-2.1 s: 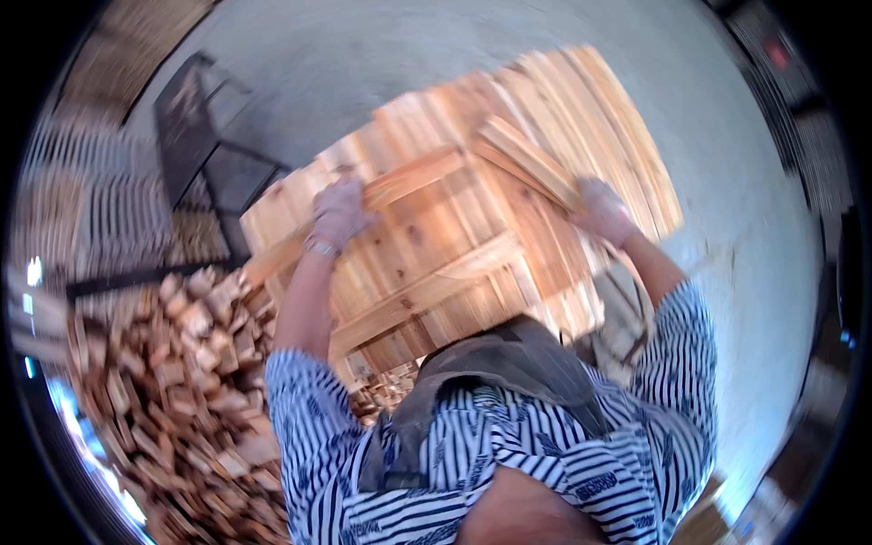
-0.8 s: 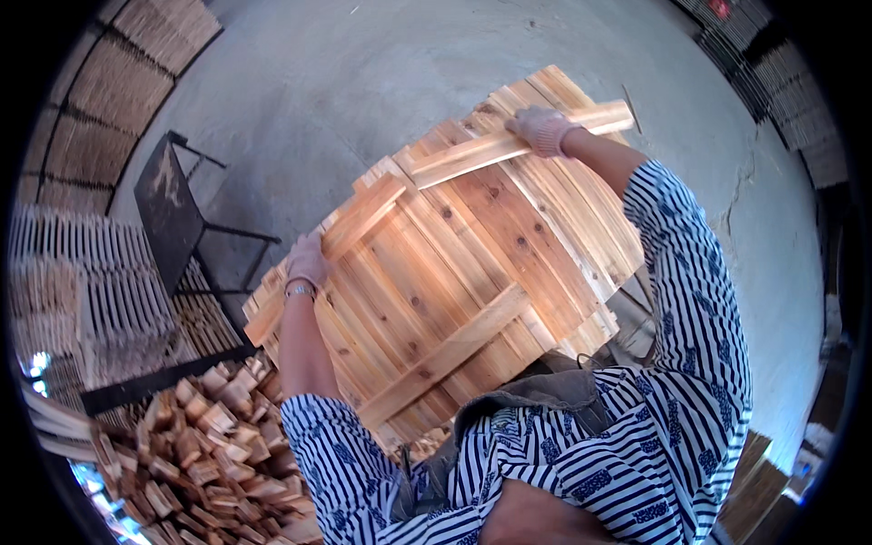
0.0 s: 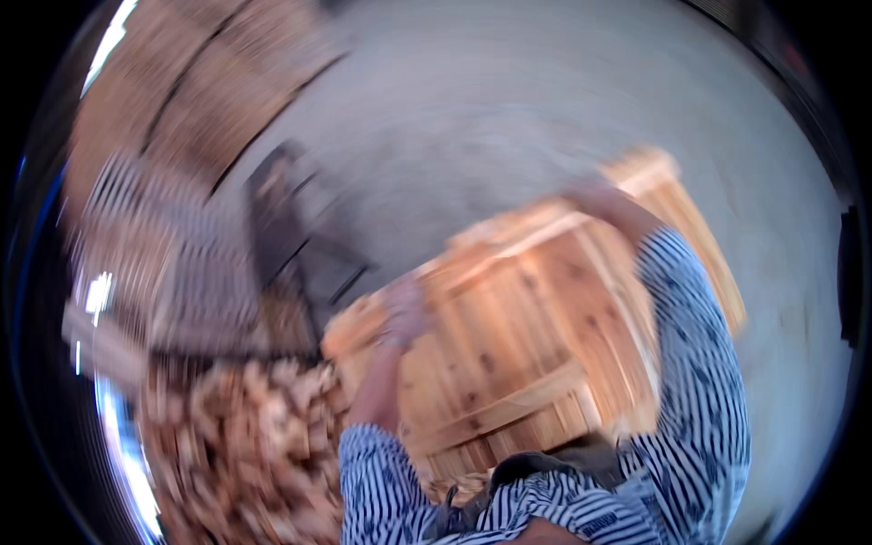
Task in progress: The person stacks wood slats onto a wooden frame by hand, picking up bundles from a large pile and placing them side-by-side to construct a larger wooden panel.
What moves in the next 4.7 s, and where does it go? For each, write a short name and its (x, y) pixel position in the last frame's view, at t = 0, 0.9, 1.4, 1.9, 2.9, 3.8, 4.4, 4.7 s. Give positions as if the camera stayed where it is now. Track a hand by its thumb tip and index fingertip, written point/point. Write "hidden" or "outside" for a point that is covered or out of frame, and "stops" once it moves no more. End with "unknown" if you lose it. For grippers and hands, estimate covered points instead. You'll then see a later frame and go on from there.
long reddish wood slat: (391, 297) (413, 335) stops
long pale wood slat: (579, 207) (601, 241) stops
tan wood slat: (490, 413) (398, 450) (312, 476) (307, 437) (374, 462) (470, 441) (477, 433) (466, 443)
pale flat wood slat: hidden (132, 416) (132, 414) (267, 459) (380, 496) (618, 350) (692, 341) (664, 360)
left hand: (433, 306)/(423, 289) (428, 486)/(410, 474) (350, 505)/(341, 481) (320, 433)/(328, 396) (406, 468)/(385, 428) (467, 440)/(473, 420) (464, 445)/(464, 416) (482, 433)/(474, 422)
right hand: (576, 211)/(568, 204) (177, 393)/(133, 382) (173, 369)/(150, 354) (500, 444)/(437, 404) (441, 450)/(409, 391) (651, 349)/(633, 320) (700, 337)/(688, 324) (670, 358)/(652, 332)

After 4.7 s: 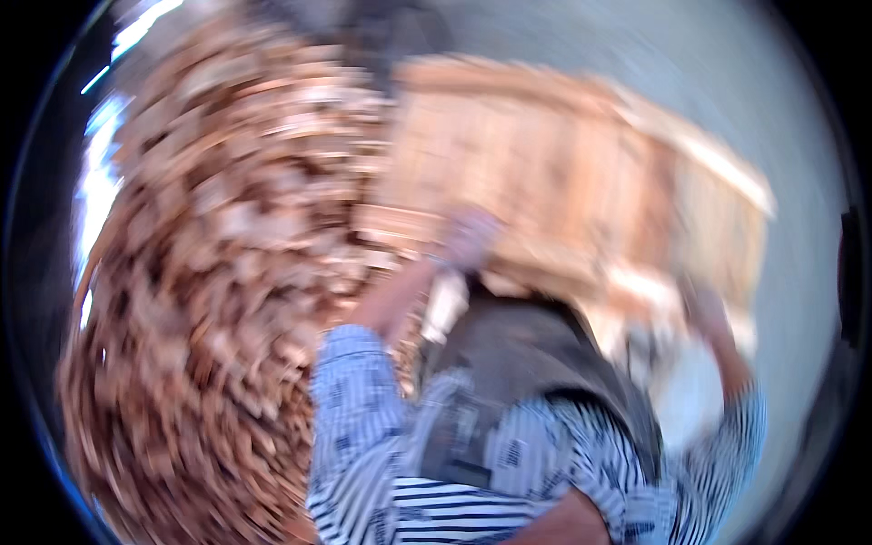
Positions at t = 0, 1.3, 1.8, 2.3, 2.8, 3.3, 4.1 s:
tan wood slat: (470, 243) hidden (337, 321) stops
pale flat wood slat: (674, 300) hidden hidden hidden hidden (697, 308) (697, 308)
bundle of wood slats: hidden (84, 414) (83, 447) (91, 423) (102, 383) (136, 384) (143, 365)
left hand: (488, 243)/(488, 228) (88, 418)/(82, 409) (108, 448)/(69, 402) (137, 519)/(109, 460) (68, 422)/(64, 384) (162, 410)/(143, 375) (209, 392)/(199, 366)
right hand: (678, 305)/(679, 270) (95, 397)/(72, 403) (80, 379)/(54, 390) (40, 369)/(46, 319) (61, 372)/(79, 358) (98, 392)/(98, 307) (187, 424)/(116, 329)

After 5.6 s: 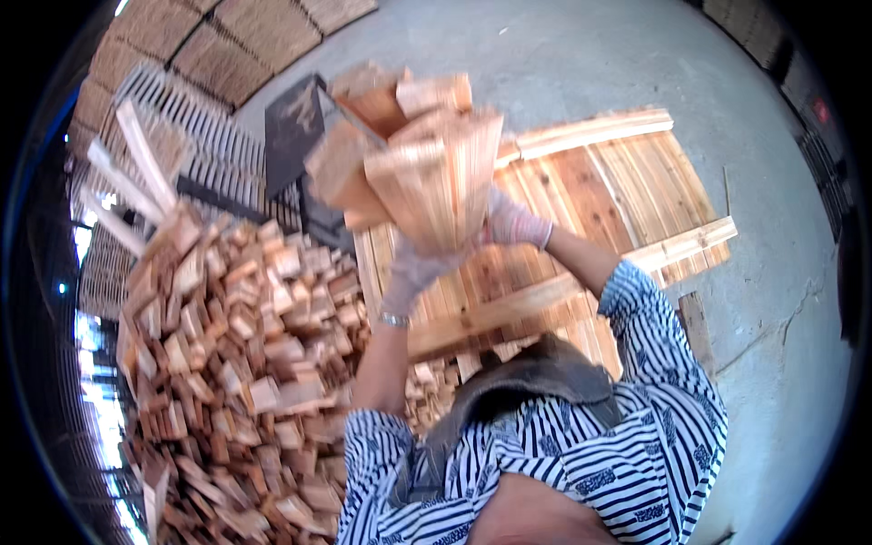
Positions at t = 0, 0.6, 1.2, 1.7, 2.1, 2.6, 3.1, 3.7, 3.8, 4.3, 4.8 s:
bundle of wood slats: (416, 170) (442, 219) (445, 255) (489, 238) (431, 259) (381, 270) (397, 275) (409, 277) stops
narrow wood slat: hidden hidden (484, 230) (484, 230) (507, 220) (523, 225) (523, 225) (524, 227) (495, 229) (425, 268) (425, 268)
small bunch of wood slats: hidden hidden (537, 204) (563, 196) (568, 196) (568, 196) (568, 196) (568, 196) (568, 196) (554, 193) (460, 247)
left hand: (468, 250)/(442, 207) (415, 225)/(419, 206) (445, 234)/(450, 231) (513, 230)/(460, 211) (437, 257)/(414, 239) (401, 264)/(365, 245) (383, 271)/(379, 263) (404, 273)/(388, 266) (406, 272)/(391, 268) (403, 274)/(381, 269) (397, 270)/(390, 268)
right hand: (461, 251)/(450, 162) (442, 206)/(468, 183) (525, 216)/(546, 180) (558, 206)/(570, 173) (503, 250)/(506, 216) (443, 249)/(464, 224) (385, 277)/(411, 241) (511, 235)/(525, 191) (482, 234)/(499, 193) (524, 209)/(538, 162) (450, 253)/(479, 220)

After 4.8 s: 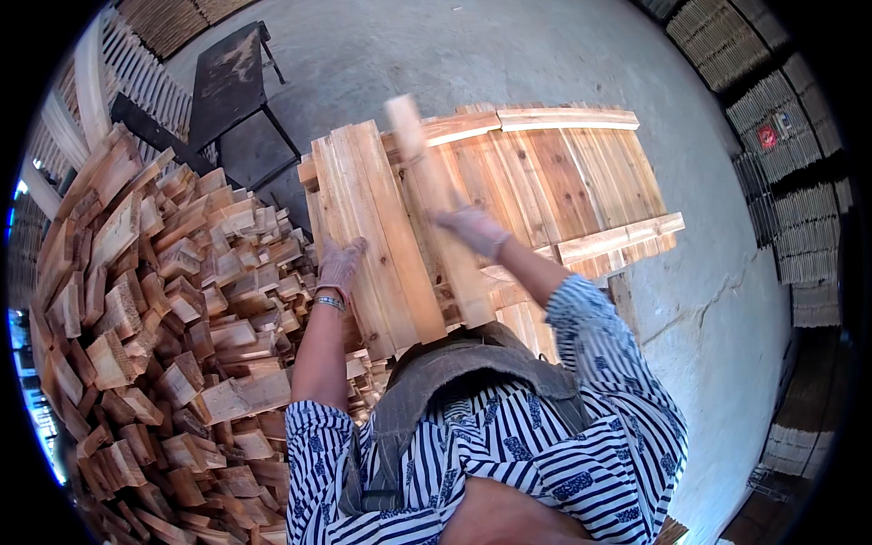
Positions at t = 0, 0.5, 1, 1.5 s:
small bunch of wood slats: (441, 211) (458, 196) (424, 218) (419, 194)
left hand: (356, 234)/(343, 232) (363, 237)/(333, 235) (341, 243)/(327, 245) (341, 227)/(312, 228)
right hand: (436, 216)/(459, 186) (439, 204)/(458, 162) (411, 222)/(430, 191) (409, 215)/(425, 179)

